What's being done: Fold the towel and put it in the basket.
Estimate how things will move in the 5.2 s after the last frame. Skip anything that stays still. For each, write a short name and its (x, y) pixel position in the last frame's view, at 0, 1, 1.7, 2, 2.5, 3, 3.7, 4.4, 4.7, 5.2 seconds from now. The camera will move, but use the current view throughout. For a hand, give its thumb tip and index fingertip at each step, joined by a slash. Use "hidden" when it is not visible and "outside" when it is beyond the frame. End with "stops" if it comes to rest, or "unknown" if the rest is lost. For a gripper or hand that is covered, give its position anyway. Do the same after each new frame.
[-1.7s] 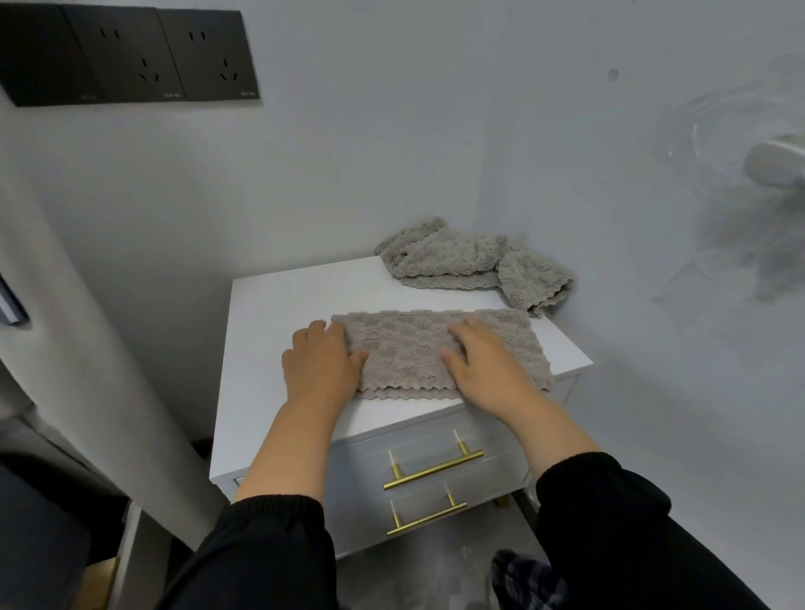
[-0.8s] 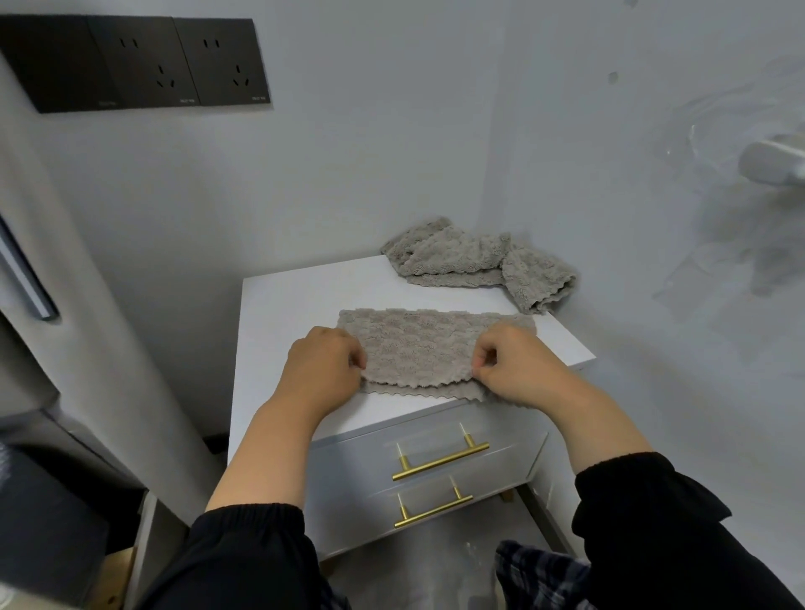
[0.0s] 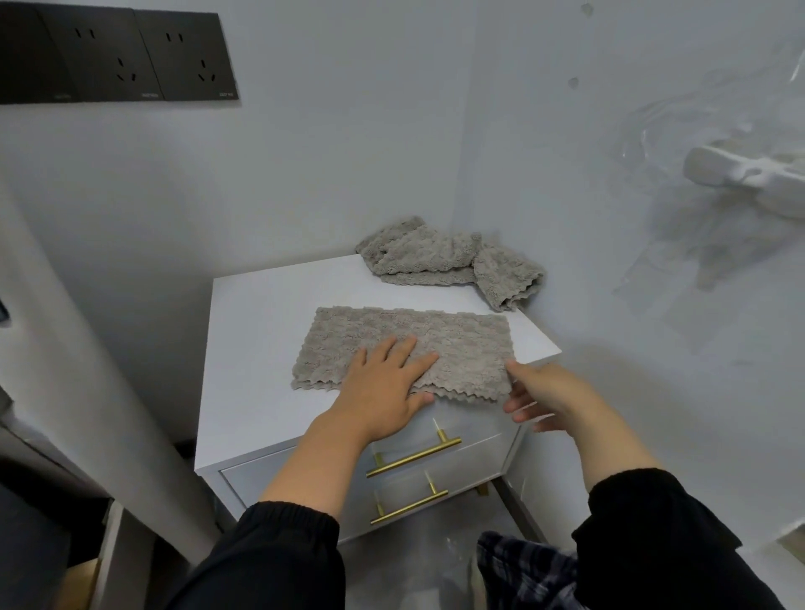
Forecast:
gray textured towel: (409, 350) (454, 391) (459, 401) (441, 396) (438, 407) (433, 405) (416, 407) (406, 381) stops
left hand: (432, 388)/(437, 344) (448, 325)/(432, 296) (453, 356)/(451, 342) (440, 343)/(437, 324) (436, 343)/(429, 340) (421, 329)/(408, 330) (369, 336)/(340, 354) (359, 325)/(367, 324) (358, 339)/(366, 329) (364, 346)/(342, 298)
right hand: (506, 361)/(508, 396) (485, 345)/(494, 324) (499, 336)/(510, 327) (493, 328)/(513, 331) (484, 336)/(494, 334) (445, 349)/(456, 336) (456, 330)/(483, 350) (444, 318)/(432, 316) (442, 326)/(433, 320) (440, 335)/(438, 295)

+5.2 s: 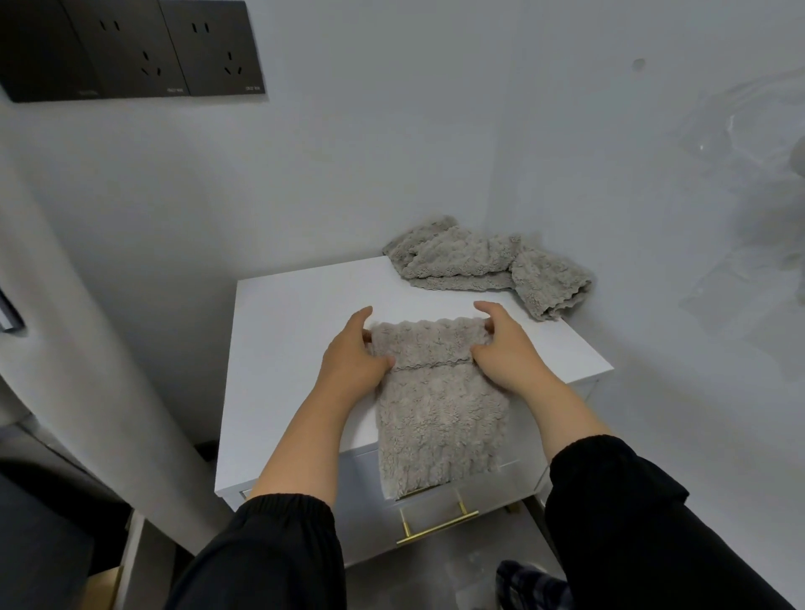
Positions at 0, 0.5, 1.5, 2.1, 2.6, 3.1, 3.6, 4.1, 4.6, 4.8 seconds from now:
gray textured towel: (438, 402) (442, 382) (444, 405) (435, 358) (440, 366) (440, 379) (450, 371) (567, 373) outside outside
left hand: (394, 357)/(370, 304) (379, 340)/(387, 328) (403, 382)/(393, 341) (382, 345)/(389, 329) (361, 360)/(393, 357) (419, 393)/(402, 353) (426, 388)/(410, 363) (546, 402)/(528, 374) outside outside
right hand: (476, 346)/(473, 302) (486, 323)/(471, 308) (481, 376)/(479, 345) (485, 339)/(467, 315) (507, 362)/(471, 345) (469, 384)/(464, 332) (470, 383)/(479, 365) (595, 356)/(601, 349) outside outside

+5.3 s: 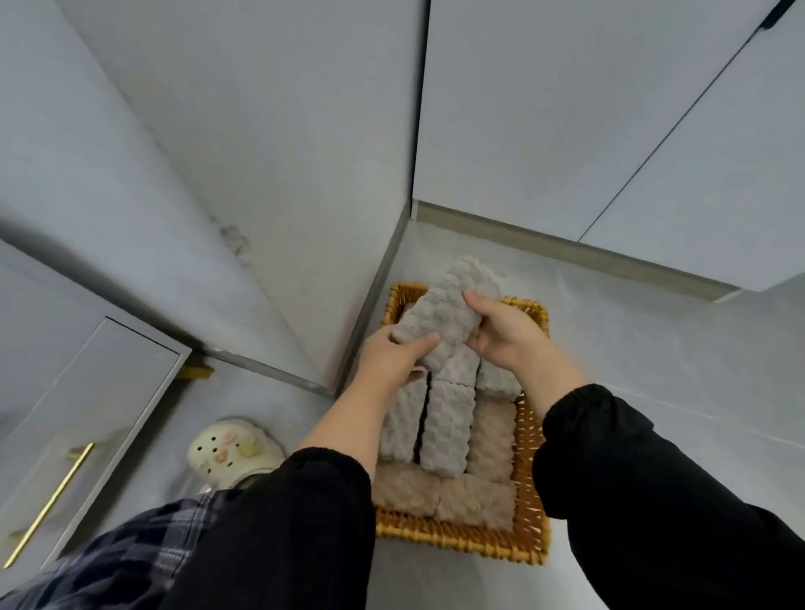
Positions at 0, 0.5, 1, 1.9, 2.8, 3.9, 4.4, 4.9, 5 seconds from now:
gray textured towel: (447, 312) (503, 434) (490, 437) (495, 432) (496, 435) (496, 435) hidden hidden hidden
left hand: (437, 335)/(426, 331) (381, 391)/(377, 395) (367, 396)/(369, 399) (370, 397)/(370, 399) (371, 398)/(373, 399) (58, 303)/(40, 215) outside outside outside
right hand: (458, 293)/(449, 292) (515, 407)/(516, 398) (513, 409)/(515, 378) (480, 444)/(479, 404) (433, 436)/(439, 397) (248, 302)/(224, 213) outside outside outside

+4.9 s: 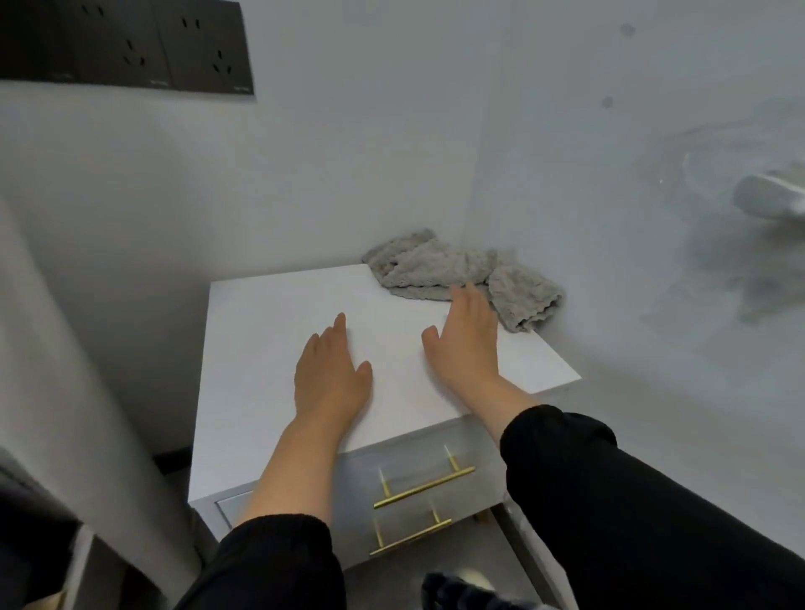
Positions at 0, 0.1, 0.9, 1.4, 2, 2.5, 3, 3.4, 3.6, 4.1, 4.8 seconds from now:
gray textured towel: (519, 293) (519, 293) (482, 301) (437, 216) (350, 326) (361, 313) (388, 338) (433, 420) (451, 427) (442, 408) (411, 438)
gray textured towel: (425, 268) (425, 268) (416, 289) (430, 286) (436, 289) (440, 268) (458, 279) stops
left hand: (364, 354)/(333, 308) (366, 352)/(334, 305) (371, 352)/(334, 308) (347, 317)/(322, 274) (318, 313)/(320, 321) (329, 311)/(333, 310) (357, 317)/(363, 325) (376, 356)/(375, 361) (478, 423)/(461, 354) (376, 346)/(398, 346) (318, 364)/(337, 363)
right hand: (436, 324)/(456, 284) (450, 316)/(469, 269) (498, 289)/(498, 300) (475, 200)/(465, 196) (414, 305)/(415, 283) (435, 295)/(439, 275) (407, 320)/(405, 312) (463, 344)/(466, 359) (468, 338)/(469, 351) (493, 361)/(487, 337) (538, 365)/(522, 364)

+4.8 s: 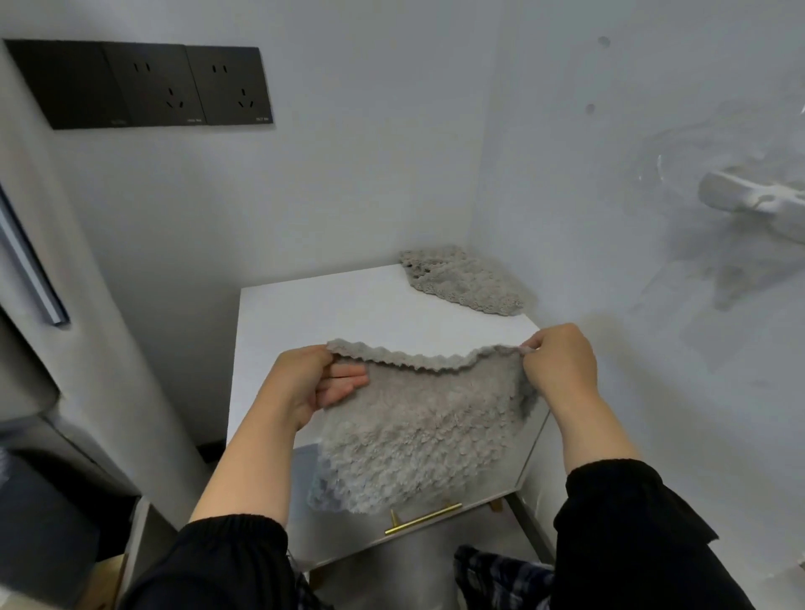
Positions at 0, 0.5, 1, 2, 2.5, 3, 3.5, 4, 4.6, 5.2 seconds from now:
gray textured towel: (415, 421) (409, 420) (412, 353) (422, 378) (423, 381) (425, 380) (469, 425) (438, 425) (415, 407) (416, 418)
left hand: (332, 356)/(349, 355) (329, 350)/(328, 353) (325, 306)/(326, 280) (308, 397)/(338, 397) (308, 389)/(335, 391) (393, 383)/(390, 368) (431, 367)/(410, 326) (414, 359)/(408, 377) (358, 316)/(372, 338) (374, 372)/(363, 339)
right hand: (534, 355)/(520, 355) (523, 351)/(518, 356) (489, 275)/(479, 272) (528, 395)/(523, 388) (536, 390)/(533, 385) (519, 371)/(530, 387) (499, 373)/(504, 358) (479, 357)/(492, 359) (439, 329)/(440, 330) (438, 345)/(445, 362)

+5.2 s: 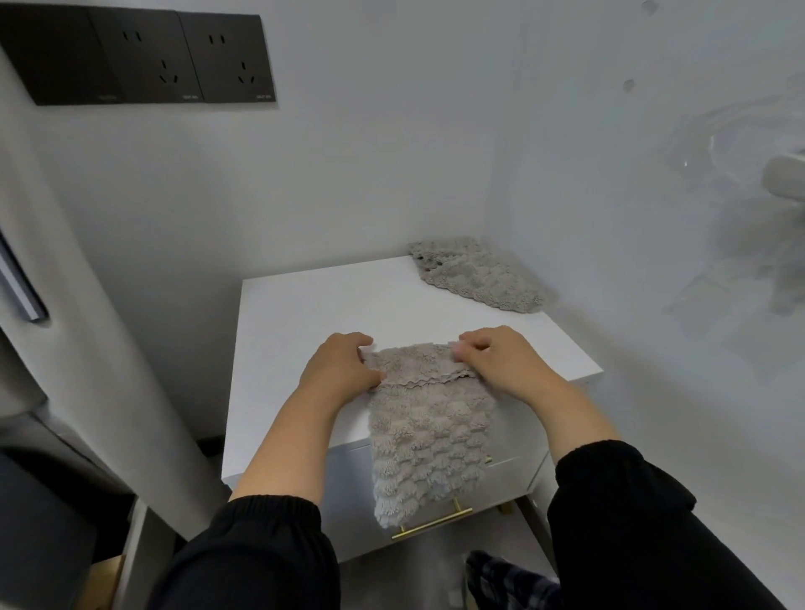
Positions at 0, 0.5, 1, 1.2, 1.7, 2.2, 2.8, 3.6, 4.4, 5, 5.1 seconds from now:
gray textured towel: (428, 424) (425, 405) (431, 405) (431, 408) (429, 408) (426, 375) (430, 386) (462, 377) outside outside outside
left hand: (383, 373)/(371, 337) (366, 345)/(372, 342) (363, 359)/(381, 351) (377, 352)/(379, 367) (392, 382)/(385, 359) (370, 349)/(380, 334) (393, 359)/(380, 378) (438, 385)/(425, 376) outside outside outside
right hand: (453, 345)/(459, 363) (450, 342)/(462, 341) (463, 359)/(463, 345) (455, 343)/(468, 359) (460, 369)/(452, 338) (462, 342)/(451, 315) (461, 354)/(471, 366) (481, 385)/(497, 362) outside outside outside

